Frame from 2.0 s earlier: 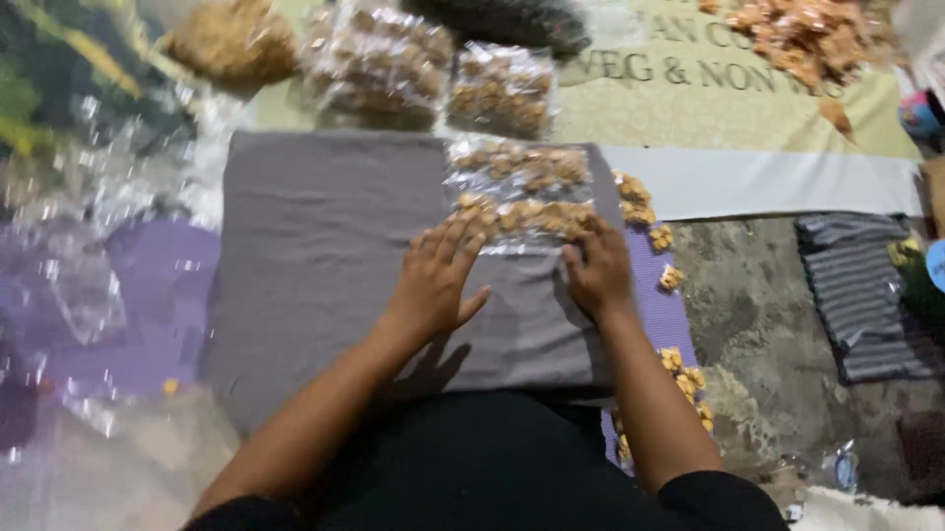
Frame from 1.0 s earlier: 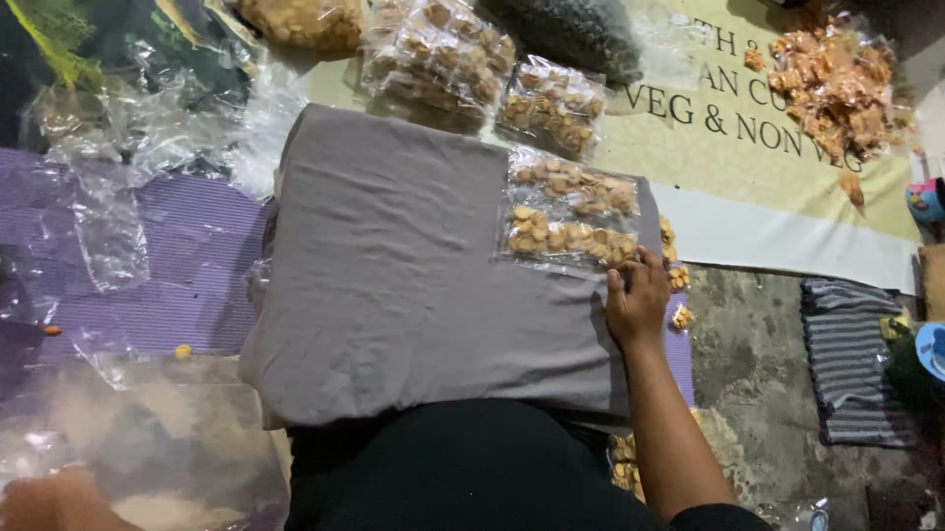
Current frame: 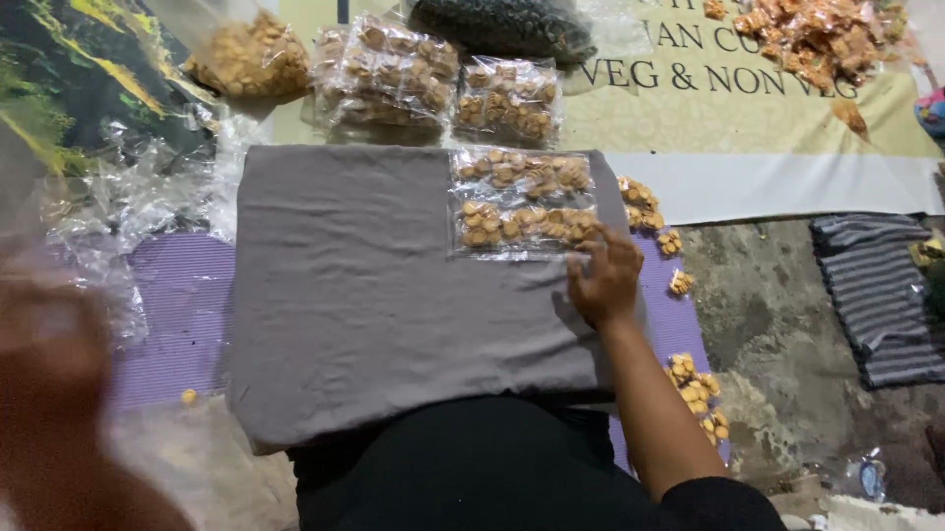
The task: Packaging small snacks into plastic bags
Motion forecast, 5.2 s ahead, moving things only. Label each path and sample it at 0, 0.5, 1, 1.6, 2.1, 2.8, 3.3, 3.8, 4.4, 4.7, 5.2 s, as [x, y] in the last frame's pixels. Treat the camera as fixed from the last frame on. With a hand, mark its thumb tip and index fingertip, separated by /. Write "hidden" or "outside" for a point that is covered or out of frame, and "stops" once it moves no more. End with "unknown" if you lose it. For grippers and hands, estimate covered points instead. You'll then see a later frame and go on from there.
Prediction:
large clear plastic bag: [52, 221] [406, 277] [398, 293] [407, 245] [433, 279] [385, 244] [403, 281] [418, 288] [459, 276] [467, 285] [437, 238]
left hand: [113, 277]/[128, 282] [477, 356]/[455, 338] [452, 339]/[442, 333] [455, 321]/[446, 318] [523, 347]/[507, 351] [447, 345]/[422, 275] [527, 380]/[485, 351] [494, 366]/[469, 363] [492, 335]/[481, 340] [502, 349]/[491, 348] [579, 487]/[578, 475]
right hand: [568, 260]/[581, 252] [489, 320]/[484, 328] [483, 326]/[482, 336] [472, 383]/[468, 350] [470, 373]/[458, 334] [539, 268]/[459, 255] [509, 284]/[471, 257] [473, 355]/[461, 278] [659, 357]/[632, 336] [517, 332]/[493, 300] [441, 365]/[400, 325]

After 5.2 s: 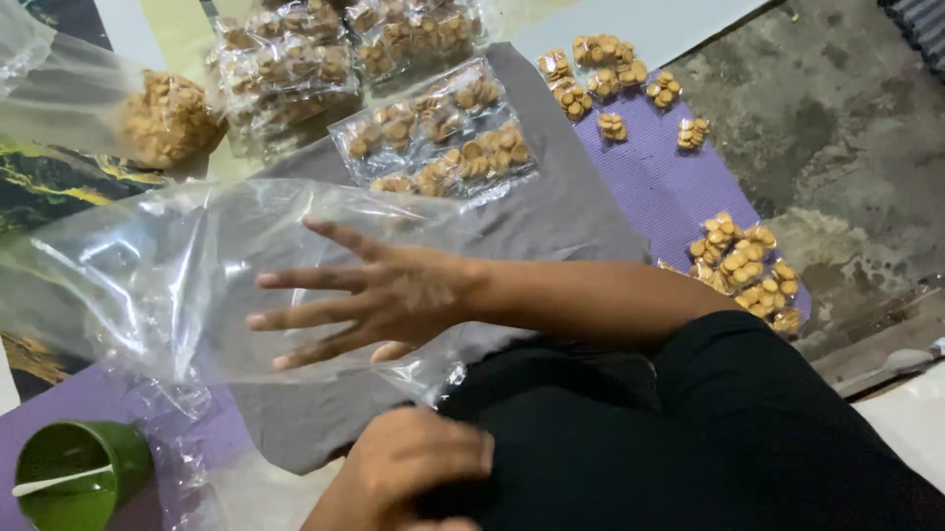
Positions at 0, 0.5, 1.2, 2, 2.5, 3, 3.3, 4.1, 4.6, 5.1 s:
large clear plastic bag: [251, 280] [318, 235] [321, 263] [347, 266] [335, 268] [331, 273] [330, 271] [343, 266] [343, 272] [347, 279]
small packet of round crackers: hidden hidden hidden hidden hidden [755, 239] [754, 241] [668, 195] [463, 319] [474, 303]
left hand: [455, 490]/[482, 460] [433, 332]/[408, 312] [411, 329]/[405, 329] [382, 330]/[378, 344] [371, 340]/[364, 360] [384, 336]/[380, 358] [389, 332]/[385, 357] [422, 310]/[409, 336] [430, 310]/[419, 336] [445, 308]/[428, 332]
right hand: [368, 371]/[279, 367] [391, 319]/[355, 287] [398, 335]/[352, 314] [796, 239]/[806, 229] [732, 273]/[750, 235] [710, 264]/[744, 248] [750, 253]/[756, 241] [651, 227]/[646, 211] [469, 328]/[458, 310] [475, 311]/[463, 288]

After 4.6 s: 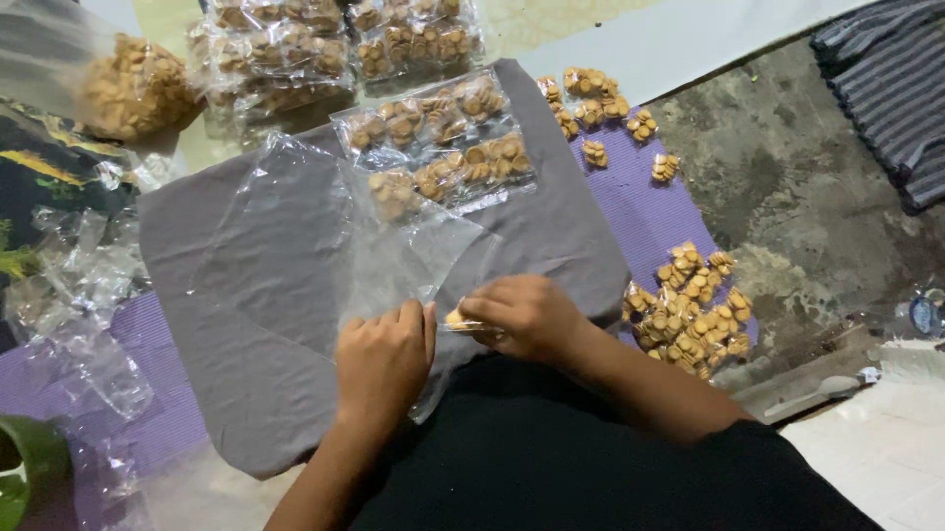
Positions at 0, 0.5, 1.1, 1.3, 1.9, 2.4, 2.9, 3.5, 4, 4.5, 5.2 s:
large clear plastic bag: [343, 263] [344, 270] [341, 265] [347, 267] [341, 266] [343, 265] [329, 285] [328, 294] [324, 275] [315, 278] [337, 277]
small packet of round crackers: [464, 319] [468, 306] [434, 278] [423, 269] [387, 278] [348, 251] [325, 265] [274, 252] [233, 237] [213, 226] [234, 222]
left hand: [428, 309]/[415, 334] [444, 307]/[423, 331] [442, 288]/[421, 313] [456, 289]/[438, 310] [342, 286]/[292, 262] [303, 307]/[238, 279] [288, 306]/[227, 291] [324, 322]/[244, 273] [323, 323]/[238, 275] [324, 323]/[240, 272] [334, 333]/[244, 273]
right hand: [468, 329]/[459, 309] [468, 314]/[458, 290] [458, 290]/[452, 279] [428, 283]/[422, 277] [408, 299]/[394, 285] [383, 304]/[357, 267] [366, 321]/[334, 280] [316, 314]/[297, 265] [283, 305]/[258, 255] [242, 288]/[210, 252] [276, 288]/[245, 242]

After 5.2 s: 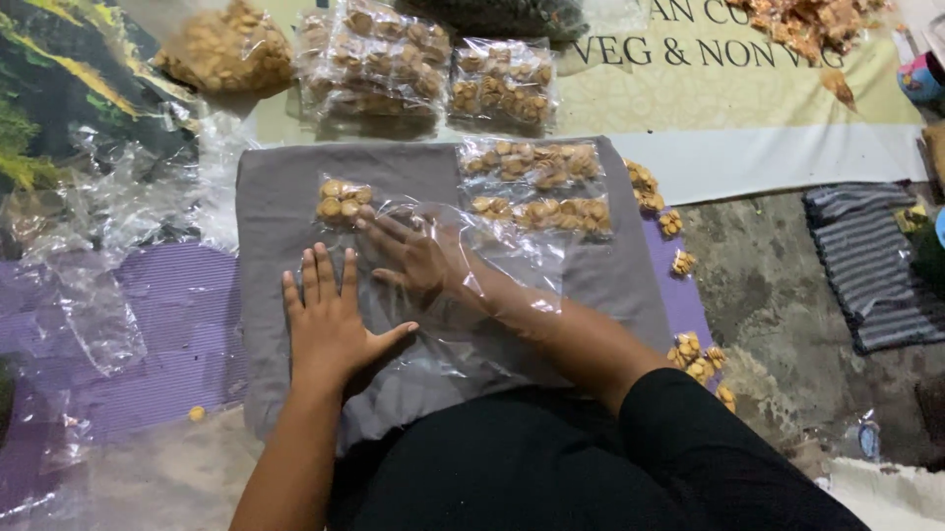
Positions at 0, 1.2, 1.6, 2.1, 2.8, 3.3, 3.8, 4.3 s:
small packet of round crackers: [344, 202] [367, 205] stops
small packet of round crackers: hidden hidden hidden hidden [705, 378] [726, 318] [614, 298] [615, 305]
left hand: [418, 333]/[348, 253] [434, 326]/[362, 249] [431, 325]/[364, 248] [433, 325]/[366, 250] [426, 318]/[356, 246] [416, 320]/[355, 242] [553, 342]/[531, 313] [544, 338]/[510, 333]
right hand: [365, 276]/[352, 224] [676, 364]/[705, 351] [666, 377]/[686, 369] [678, 386]/[685, 374] [699, 378]/[711, 377] [739, 305]/[737, 302] [628, 293]/[633, 280] [617, 303]/[612, 288]

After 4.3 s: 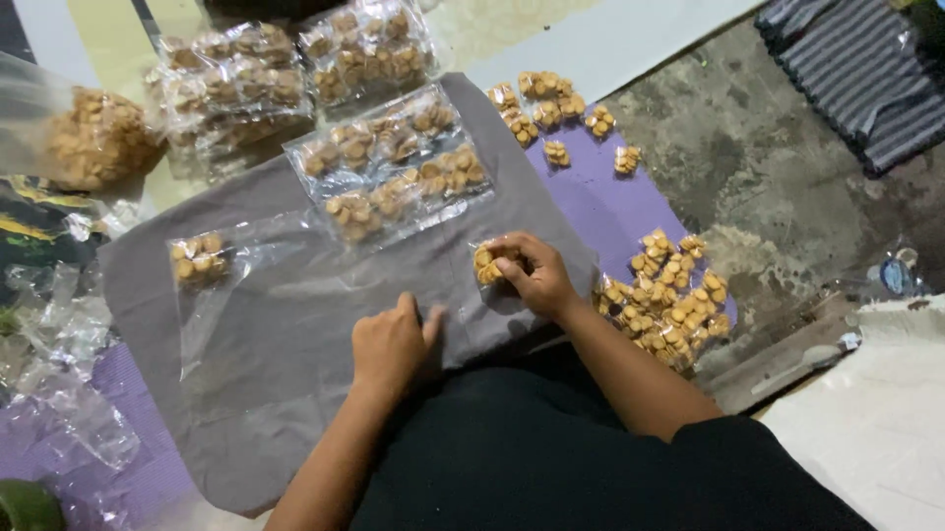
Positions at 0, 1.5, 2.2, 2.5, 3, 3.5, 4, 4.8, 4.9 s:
large clear plastic bag: [303, 313] [311, 327] [309, 326] [296, 332] [295, 331] [332, 313] [307, 316] [308, 335] [314, 334]
small packet of round crackers: [198, 258] [198, 258] [198, 258] [198, 258] [198, 258] [214, 282] [201, 285] [196, 288] [202, 281]
small packet of round crackers: [495, 263] [449, 331] [434, 356] [450, 341] [402, 298] [358, 294] [269, 305] [242, 313] [240, 312]
left hand: [443, 320]/[409, 327] [415, 338]/[407, 351] [407, 351]/[400, 363] [388, 355]/[380, 369] [421, 349]/[416, 348] [204, 282]/[198, 262] [156, 287]/[187, 268] [152, 292]/[187, 269] [177, 287]/[191, 261]
right hand: [494, 260]/[488, 245] [476, 324]/[437, 303] [468, 356]/[425, 327] [472, 363]/[446, 322] [420, 317]/[400, 277] [401, 314]/[364, 296] [328, 331]/[277, 310] [289, 344]/[260, 316] [287, 344]/[256, 317]

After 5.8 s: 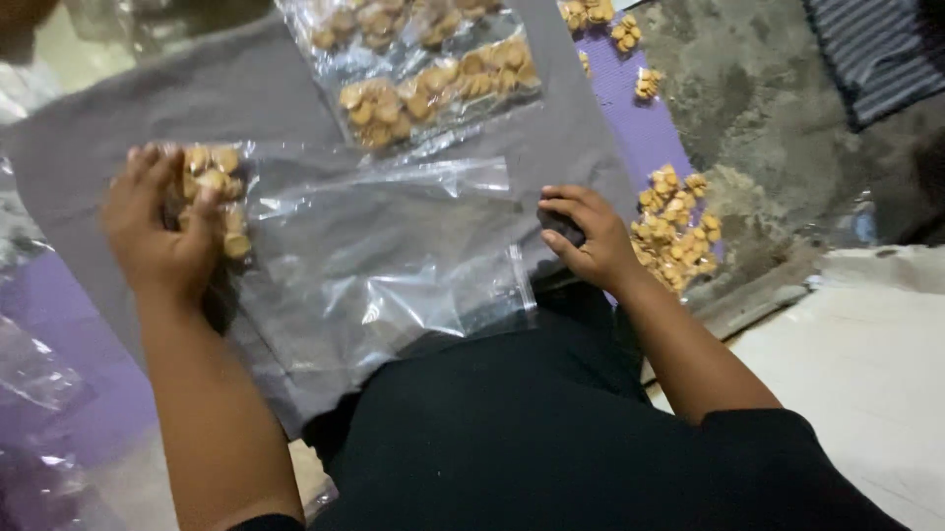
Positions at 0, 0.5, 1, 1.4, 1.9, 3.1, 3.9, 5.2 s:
large clear plastic bag: [362, 251] [343, 252] [347, 251] [342, 263] [347, 255] [352, 238] [338, 237] [341, 242]
small packet of round crackers: [211, 170] [216, 158] [230, 156] [218, 160] [210, 168] hidden hidden [189, 161]
small packet of round crackers: [224, 229] [218, 223] [218, 223] [218, 223] [218, 223] hidden hidden [197, 223]
small packet of round crackers: [647, 84] [647, 84] [648, 77] [647, 99] [590, 173] [312, 282] [222, 302] [196, 276]
left hand: [206, 192]/[178, 153] [214, 180]/[180, 144] [223, 201]/[182, 146] [211, 192]/[179, 149] [198, 197]/[174, 153] unknown
right hand: [546, 231]/[543, 205] [660, 98]/[665, 94] [641, 86]/[652, 70] [661, 99]/[633, 97] [586, 189]/[580, 167] [379, 307]/[329, 289] [304, 331]/[247, 322] [602, 163]/[596, 158]

